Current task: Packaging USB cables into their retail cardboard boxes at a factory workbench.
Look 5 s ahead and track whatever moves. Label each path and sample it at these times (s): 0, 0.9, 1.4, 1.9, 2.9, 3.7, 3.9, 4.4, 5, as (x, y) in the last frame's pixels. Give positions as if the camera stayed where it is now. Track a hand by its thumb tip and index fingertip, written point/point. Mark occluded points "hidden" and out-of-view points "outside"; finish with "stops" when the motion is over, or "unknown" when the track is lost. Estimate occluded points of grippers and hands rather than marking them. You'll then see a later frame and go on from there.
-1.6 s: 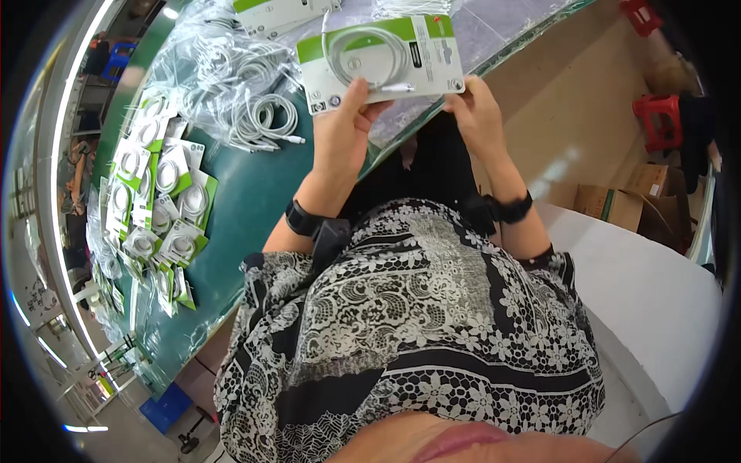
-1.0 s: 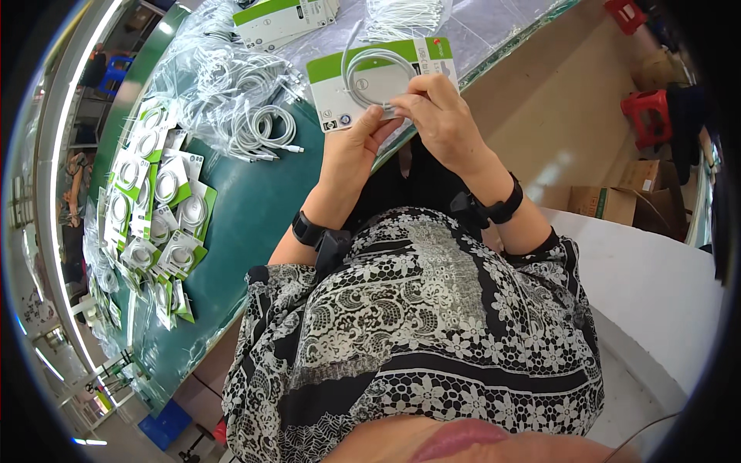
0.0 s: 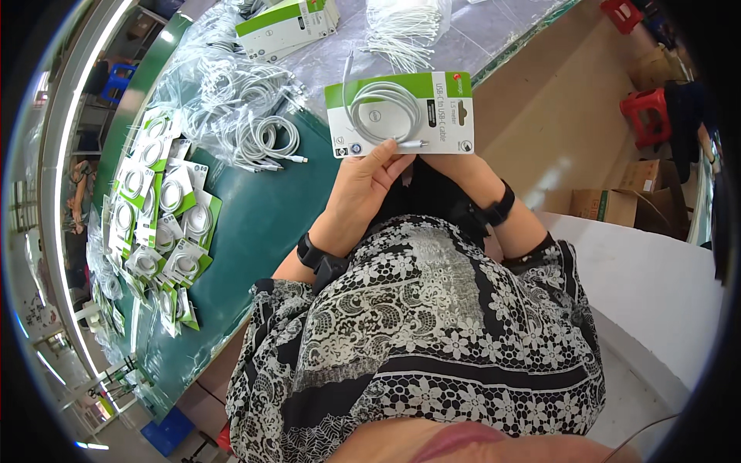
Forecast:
green and white packaging card: (399, 113) (410, 128) (408, 102) (409, 119) (420, 118) (415, 125) stops
coiled white USB cable: (383, 112) (404, 137) (411, 104) (415, 118) (423, 119) (422, 124) (424, 130) (416, 128) (413, 129)
left hand: (385, 137)/(390, 123) (370, 132)/(380, 130) (390, 119)/(396, 111) (378, 118)/(395, 121) (407, 136)/(410, 124) (400, 133)/(415, 129) (393, 130)/(416, 127) (402, 132)/(416, 130) (388, 128)/(409, 122)
right hand: (402, 133)/(399, 114) (447, 102)/(433, 110) (411, 138)/(412, 118) (410, 147)/(406, 130) (429, 147)/(422, 134) (434, 151)/(427, 139) (440, 153)/(428, 138) (431, 175)/(428, 171) (433, 188)/(429, 191)

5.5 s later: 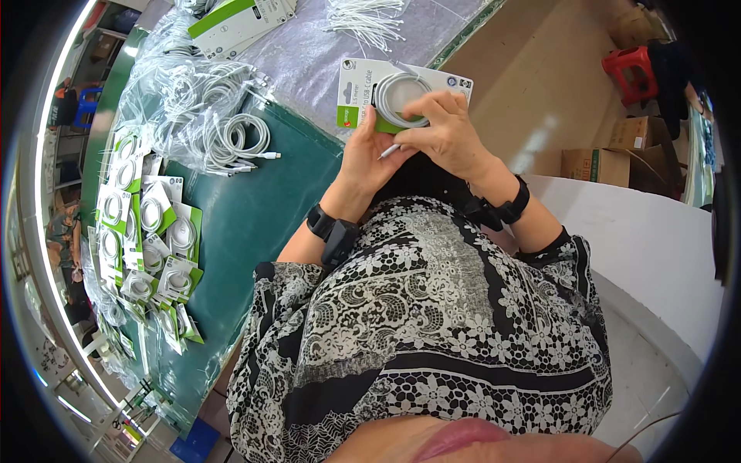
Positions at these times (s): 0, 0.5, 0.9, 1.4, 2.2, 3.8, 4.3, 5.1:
green and white packaging card: (403, 100) (403, 107) (397, 110) (395, 100) (282, 124) (319, 72) (249, 106) (254, 115)
coiled white USB cable: (403, 98) (412, 104) (408, 106) (401, 96) (286, 120) (309, 76) hidden hidden
white zip tie: hidden hidden hidden hidden (384, 45) (366, 114) (292, 111) (291, 125)
left hand: (368, 107)/(399, 102) (368, 112)/(399, 100) (402, 132)/(405, 114) (384, 115)/(397, 109) (278, 155)/(276, 143) (294, 110)/(308, 102) (286, 108)/(284, 104) (287, 110)/(284, 105)
right hand: (412, 140)/(407, 140) (420, 129)/(415, 122) (420, 129)/(418, 123) (415, 120)/(411, 114) (393, 40)/(387, 40) (390, 133)/(385, 132) (335, 101)/(324, 94) (325, 114)/(311, 105)

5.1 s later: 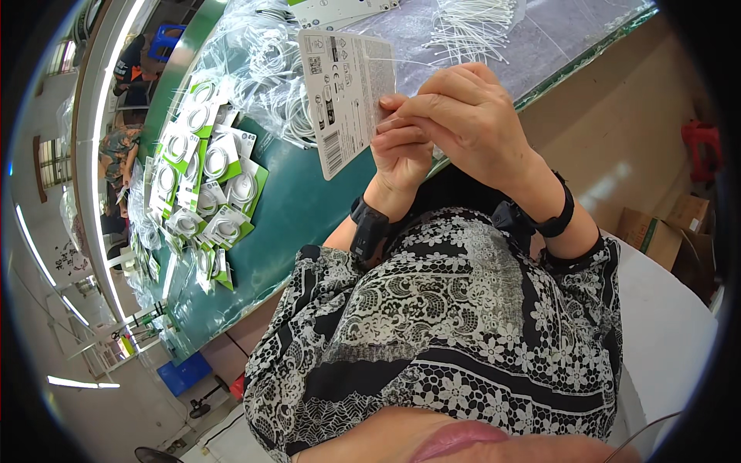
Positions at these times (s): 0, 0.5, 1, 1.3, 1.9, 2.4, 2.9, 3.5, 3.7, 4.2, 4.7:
green and white packaging card: (348, 101) (423, 64) (435, 55) (442, 61) (492, 124) (505, 141) (501, 149) (493, 155) (493, 153) (491, 153) (444, 79)
coiled white USB cable: hidden (409, 68) (435, 53) (450, 58) hidden hidden hidden hidden hidden hidden (464, 83)
white zip tie: (386, 123) (418, 108) (440, 98) (451, 99) hidden hidden hidden hidden hidden hidden (464, 104)
left hand: (381, 103)/(380, 100) (394, 99)/(418, 89) (417, 84)/(433, 75) (428, 92)/(436, 78) (463, 135)/(459, 103) (468, 142)/(476, 115) (468, 149)/(474, 125) (466, 157)/(468, 128) (468, 156)/(468, 124) (464, 149)/(463, 123) (439, 112)/(436, 102)
right hand: (419, 120)/(408, 109) (451, 102)/(445, 86) (490, 90)/(493, 70) (478, 115)/(464, 104) (469, 142)/(465, 130) (470, 148)/(468, 109) (486, 135)/(459, 109) (467, 156)/(462, 126) (470, 154)/(464, 127) (477, 151)/(477, 125) (489, 121)/(488, 106)

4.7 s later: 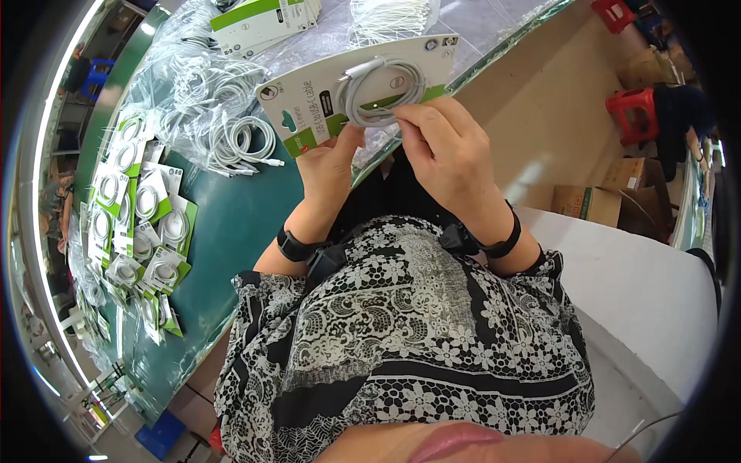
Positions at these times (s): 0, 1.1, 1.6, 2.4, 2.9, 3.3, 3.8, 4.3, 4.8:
green and white packaging card: (361, 90) (404, 143) (352, 91) (387, 107) (372, 91) (389, 98) (389, 115) (378, 95) (381, 94)
coiled white USB cable: (382, 91) hidden (367, 90) (393, 107) (381, 92) (395, 99) (395, 127) (393, 107) (399, 108)
white zip tie: (382, 111) hidden (370, 125) (388, 139) (379, 121) (381, 125) hidden hidden hidden
left hand: (358, 124)/(355, 114) (388, 160)/(371, 130) (348, 127)/(350, 112) (357, 135)/(369, 122) (351, 120)/(363, 109) (373, 136)/(368, 101) (379, 130)/(373, 110) (384, 124)/(368, 104) (360, 108)/(368, 99)
right hand: (409, 124)/(407, 109) (405, 145)/(403, 128) (452, 102)/(458, 96) (397, 122)/(405, 92) (401, 122)/(399, 93) (390, 132)/(394, 98) (385, 136)/(378, 107) (404, 119)/(433, 84) (407, 120)/(426, 93)

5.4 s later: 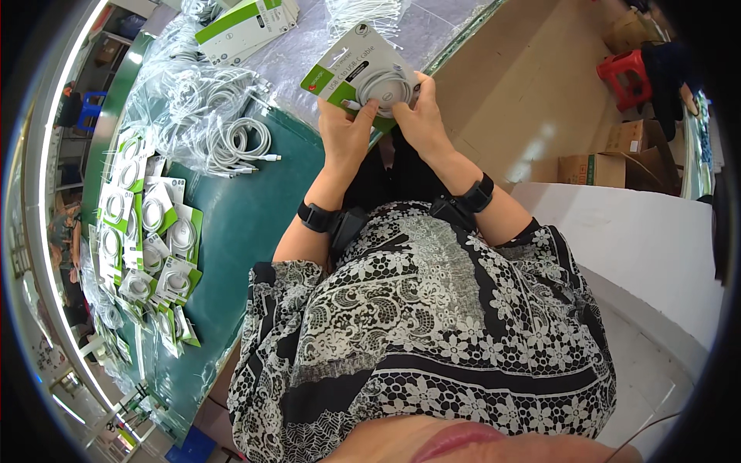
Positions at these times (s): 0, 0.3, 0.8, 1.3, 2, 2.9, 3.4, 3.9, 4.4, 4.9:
green and white packaging card: (364, 78) (359, 73) (375, 71) (375, 80) (399, 95) (408, 103) (396, 100) (369, 80) (364, 87) (369, 91)
coiled white USB cable: (384, 89) (376, 87) (384, 82) (382, 91) (399, 106) (402, 113) (395, 105) (381, 95) (372, 95) (378, 99)
left hand: (372, 101)/(350, 83) (364, 84)/(342, 70) (344, 86)/(338, 79) (386, 111)/(382, 99) (397, 126)/(394, 111) (394, 134)/(380, 98) (383, 128)/(373, 102) (383, 119)/(362, 93) (379, 113)/(384, 104) (388, 116)/(391, 106)
right hand: (391, 100)/(406, 76) (387, 100)/(408, 77) (396, 84)/(405, 79) (398, 88)/(410, 80) (393, 94)/(393, 84) (425, 94)/(424, 74) (402, 90)/(385, 90) (390, 102)/(401, 84) (396, 94)/(395, 86) (402, 89)/(398, 78)

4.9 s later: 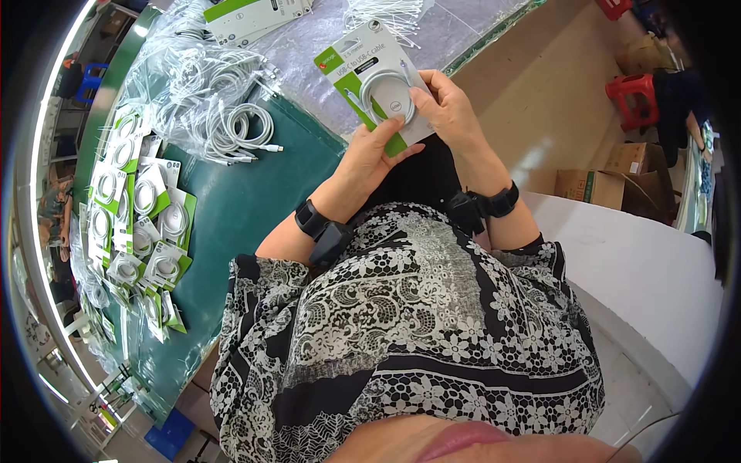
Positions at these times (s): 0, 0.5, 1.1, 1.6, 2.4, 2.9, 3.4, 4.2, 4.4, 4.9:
green and white packaging card: (379, 88) (395, 98) (396, 109) (389, 110) (381, 106) (381, 98) (370, 91) (306, 105) (299, 108) (287, 94)
coiled white USB cable: (388, 97) (396, 109) (399, 117) (393, 118) (392, 113) (396, 109) (387, 110) (312, 115) (296, 111) hidden
white zip tie: hidden hidden hidden hidden hidden hidden hidden (371, 84) (370, 84) (338, 111)
left hand: (396, 116)/(400, 105) (398, 122)/(402, 109) (407, 131)/(407, 116) (404, 131)/(402, 119) (403, 129)/(404, 114) (388, 113)/(403, 111) (392, 125)/(394, 115) (326, 129)/(329, 114) (313, 123)/(321, 108) (298, 112)/(310, 117)
right hand: (414, 89)/(411, 78) (418, 89)/(411, 80) (414, 84)/(415, 91) (424, 79)/(416, 72) (409, 108)/(404, 95) (419, 119)/(411, 73) (406, 116)/(404, 66) (380, 80)/(385, 75) (383, 89)/(386, 86) (366, 111)/(370, 109)

